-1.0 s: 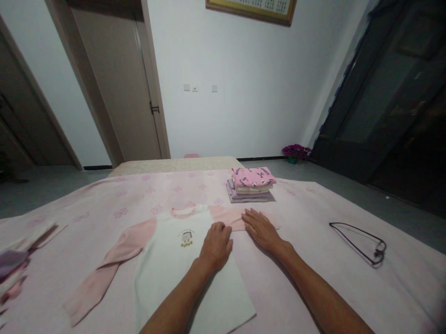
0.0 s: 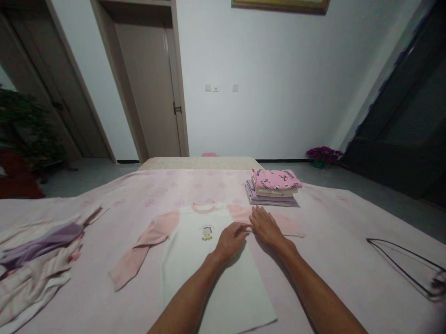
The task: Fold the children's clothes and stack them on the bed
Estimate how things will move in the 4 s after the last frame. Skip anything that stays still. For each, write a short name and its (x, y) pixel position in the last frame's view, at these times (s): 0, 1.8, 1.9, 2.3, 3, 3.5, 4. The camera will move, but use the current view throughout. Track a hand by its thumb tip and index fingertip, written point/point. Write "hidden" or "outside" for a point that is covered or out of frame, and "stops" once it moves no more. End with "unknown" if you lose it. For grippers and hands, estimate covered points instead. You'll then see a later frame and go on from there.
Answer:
left hand: (245, 236)/(250, 229) (102, 239)/(104, 231) (105, 238)/(107, 228) (155, 218)/(153, 217) (162, 232)/(165, 219) (154, 227)/(154, 220) (175, 228)/(177, 218)

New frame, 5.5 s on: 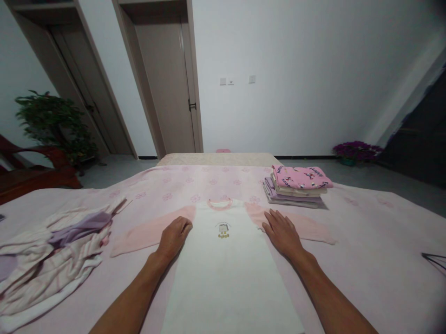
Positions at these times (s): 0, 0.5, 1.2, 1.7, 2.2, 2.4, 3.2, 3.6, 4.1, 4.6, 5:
left hand: (191, 226)/(191, 229) (189, 228)/(189, 232) (190, 228)/(191, 233) (187, 221)/(187, 224) (201, 217)/(199, 216) (211, 218)/(208, 209) (212, 219)/(209, 206) (212, 219)/(209, 206) (212, 220)/(208, 207) (217, 238)/(218, 227) (211, 313)/(221, 276)

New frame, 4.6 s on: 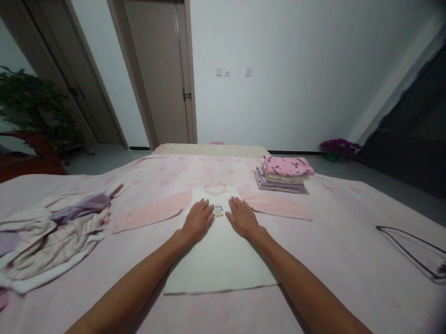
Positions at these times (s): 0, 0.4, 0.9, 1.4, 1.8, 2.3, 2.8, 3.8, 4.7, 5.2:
left hand: (213, 215)/(214, 207) (208, 271)/(217, 243) (181, 213)/(187, 209) (189, 210)/(190, 210) (187, 207)/(188, 210) (189, 209)/(190, 210) (181, 202)/(183, 205) unknown
right hand: (228, 213)/(230, 201) (230, 212)/(229, 203) (207, 216)/(206, 205) stops

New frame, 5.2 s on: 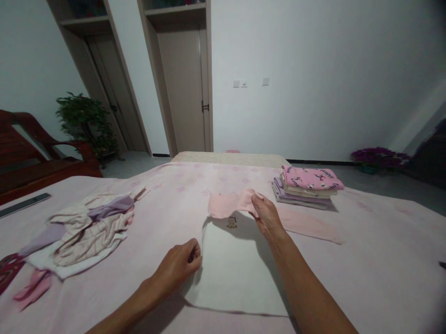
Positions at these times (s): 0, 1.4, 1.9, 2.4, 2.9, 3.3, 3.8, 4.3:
left hand: (197, 259)/(197, 261) (220, 199)/(219, 201) (218, 201)/(217, 202) (217, 199)/(215, 198) (215, 199)/(216, 196) (227, 213)/(223, 203) (239, 226)/(237, 212) (247, 256)/(245, 232)
right hand: (250, 196)/(250, 192) (225, 267)/(219, 267) (219, 276)/(219, 275) (216, 284)/(220, 278) (212, 286)/(221, 284) (210, 295)/(204, 258) (215, 328)/(205, 277) (263, 260)/(253, 261)

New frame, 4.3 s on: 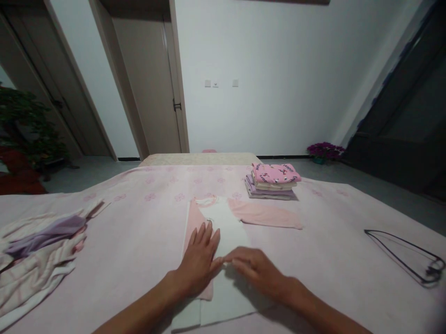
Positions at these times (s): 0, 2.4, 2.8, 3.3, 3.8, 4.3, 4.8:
right hand: (233, 261)/(225, 264) (226, 264)/(220, 240) (233, 212)/(227, 208) (223, 205)/(219, 196) (219, 228)/(214, 227) (230, 299)/(226, 305) (232, 299)/(231, 302)

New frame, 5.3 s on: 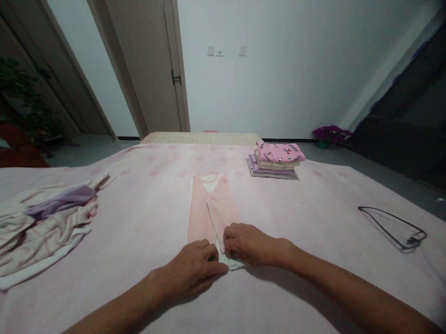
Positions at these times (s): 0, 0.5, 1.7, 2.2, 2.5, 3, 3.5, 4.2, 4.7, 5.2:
left hand: (218, 275)/(223, 276) (222, 255)/(222, 255) (210, 242)/(214, 244) (218, 251)/(218, 255) (231, 218)/(232, 209) (229, 214)/(220, 196) (228, 215)/(219, 197) (226, 226)/(221, 204) (223, 257)/(226, 229) (208, 218)/(213, 213)
right hand: (231, 254)/(230, 256) (244, 247)/(239, 246) (228, 183)/(226, 174) (227, 185)/(222, 177) (231, 180)/(226, 173) (228, 182)/(222, 177) (226, 179)/(222, 173) (213, 194)/(211, 182) (210, 208)/(205, 194) (214, 211)/(209, 196)

